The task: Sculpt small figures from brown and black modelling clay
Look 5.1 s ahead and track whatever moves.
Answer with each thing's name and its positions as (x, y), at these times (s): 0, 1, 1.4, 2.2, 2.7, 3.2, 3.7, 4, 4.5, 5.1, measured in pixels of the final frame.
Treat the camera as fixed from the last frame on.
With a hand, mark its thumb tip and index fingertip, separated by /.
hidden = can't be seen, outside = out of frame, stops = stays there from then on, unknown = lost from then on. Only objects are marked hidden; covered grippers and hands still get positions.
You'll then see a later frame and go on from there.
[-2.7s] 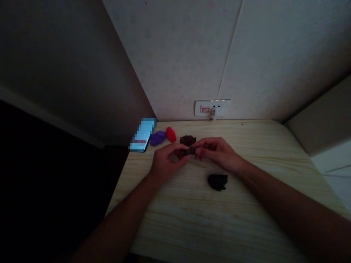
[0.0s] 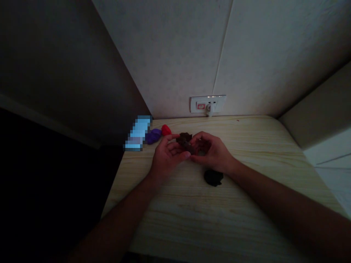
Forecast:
brown clay bear figure: (185, 145) (178, 139) (178, 150) (176, 165) stops
left hand: (190, 154)/(179, 137) (179, 145)/(169, 134) (179, 156)/(168, 144) (174, 161)/(166, 154) (193, 138)/(192, 126) (191, 137)/(190, 128) (192, 138)/(188, 131) (193, 139)/(188, 133) (192, 135)/(191, 129) (191, 135)/(191, 131)
right hand: (188, 160)/(192, 145) (188, 142)/(187, 133) (192, 136)/(193, 131) (193, 135)/(194, 129) (192, 138)/(192, 132) (191, 133)/(191, 130) (191, 134)/(191, 130) (192, 135)/(191, 134) (192, 134)/(192, 132) (192, 137)/(191, 135)

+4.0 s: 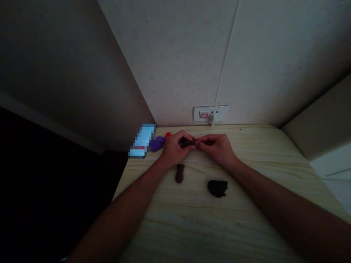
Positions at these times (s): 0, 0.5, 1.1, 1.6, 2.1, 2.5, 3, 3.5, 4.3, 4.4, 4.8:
left hand: (196, 147)/(192, 141) (195, 143)/(195, 137) (194, 144)/(194, 140) (194, 144)/(194, 140) (192, 144)/(194, 139) (193, 143)/(196, 133) (191, 141)/(193, 133) (190, 140)/(192, 132) stops
right hand: (195, 143)/(194, 142) (196, 142)/(195, 140) (195, 146)/(194, 144) (195, 146)/(195, 144) (203, 133)/(201, 130) (204, 133)/(198, 133) (195, 139)/(197, 142) (197, 139)/(198, 134) (201, 133)/(199, 134) (200, 133)/(199, 136) (196, 138)/(197, 137)

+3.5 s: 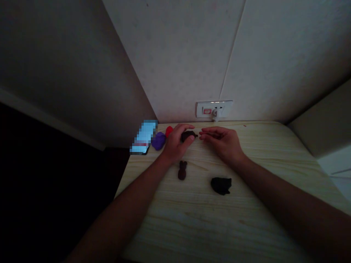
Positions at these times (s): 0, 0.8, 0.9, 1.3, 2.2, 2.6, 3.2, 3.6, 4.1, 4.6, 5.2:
tiny brown clay piece: hidden hidden hidden hidden (198, 137) (199, 138) (198, 139) (198, 137) (197, 136) (194, 133) (193, 131)
left hand: (193, 137)/(195, 129) (192, 136)/(194, 129) (192, 136)/(194, 129) (191, 135)/(193, 130) (191, 136)/(193, 134) (192, 136)/(193, 136) (197, 140)/(198, 139) (197, 139)/(197, 137) (196, 138)/(194, 135) (194, 136)/(194, 134) (191, 133)/(192, 130)
right hand: (201, 136)/(202, 131) (205, 129)/(202, 131) (204, 129)/(202, 133) (200, 135)/(201, 134) (198, 142)/(199, 138) (197, 143)/(198, 136) (197, 144)/(197, 139) (199, 140)/(198, 138) (200, 141)/(194, 137) (200, 143)/(192, 135) (199, 147)/(192, 129)

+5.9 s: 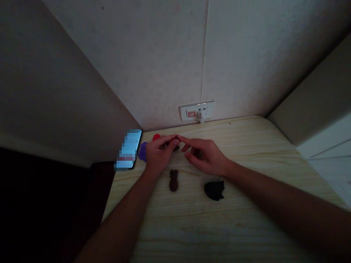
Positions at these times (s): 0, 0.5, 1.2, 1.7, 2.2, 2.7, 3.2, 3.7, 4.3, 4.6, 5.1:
tiny brown clay piece: (178, 137) (176, 137) (176, 138) (176, 137) (177, 139) (176, 138) (178, 139) (177, 138) (176, 140) (170, 139) (174, 145)
left hand: (179, 139)/(179, 135) (178, 140)/(178, 136) (176, 139)/(176, 136) (176, 138)/(175, 136) (178, 141)/(175, 136) (177, 139)/(175, 135) (178, 141)/(176, 137) (178, 140)/(176, 135) (177, 141)/(176, 137) (173, 142)/(171, 137) (176, 147)/(172, 143)

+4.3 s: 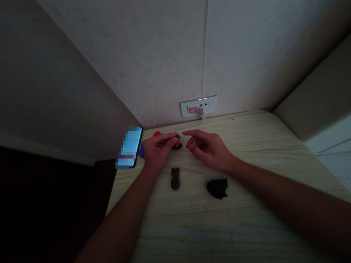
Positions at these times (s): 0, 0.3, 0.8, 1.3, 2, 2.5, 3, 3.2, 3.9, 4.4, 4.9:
tiny brown clay piece: (177, 137) (171, 137) (174, 142) (176, 143) (183, 147) (184, 147) (182, 146) (179, 143) (178, 143) (176, 142) (174, 141)
left hand: (178, 138)/(177, 134) (173, 139)/(171, 134) (176, 145)/(173, 140) (179, 144)/(176, 141) (185, 150)/(181, 146) (185, 150)/(182, 146) (183, 147)/(181, 143) (180, 145)/(178, 141) (180, 145)/(179, 141) (179, 143)/(177, 139) (176, 143)/(173, 138)
right hand: (191, 149)/(181, 136) (191, 148)/(182, 136) (191, 158)/(177, 139) (189, 158)/(175, 140) (188, 152)/(180, 148) (187, 152)/(182, 148) (187, 152)/(180, 144) (188, 153)/(176, 142) (189, 157)/(176, 143) stops

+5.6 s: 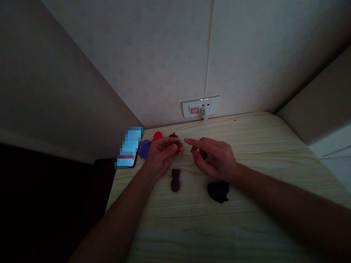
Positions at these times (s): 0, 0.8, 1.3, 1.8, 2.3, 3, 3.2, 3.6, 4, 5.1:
tiny brown clay piece: (178, 145) (185, 150) (187, 149) (188, 147) (188, 149) (185, 148) stops
left hand: (180, 147)/(177, 140) (187, 155)/(182, 148) (186, 152)/(185, 147) (186, 151)/(184, 146) stops
right hand: (195, 154)/(182, 141) (190, 153)/(183, 149) (189, 153)/(187, 149) (190, 151)/(186, 145) (189, 151)/(186, 149) (188, 152)/(182, 147) (188, 153)/(181, 149) (188, 153)/(183, 147) (187, 152)/(185, 147) (189, 150)/(185, 144)

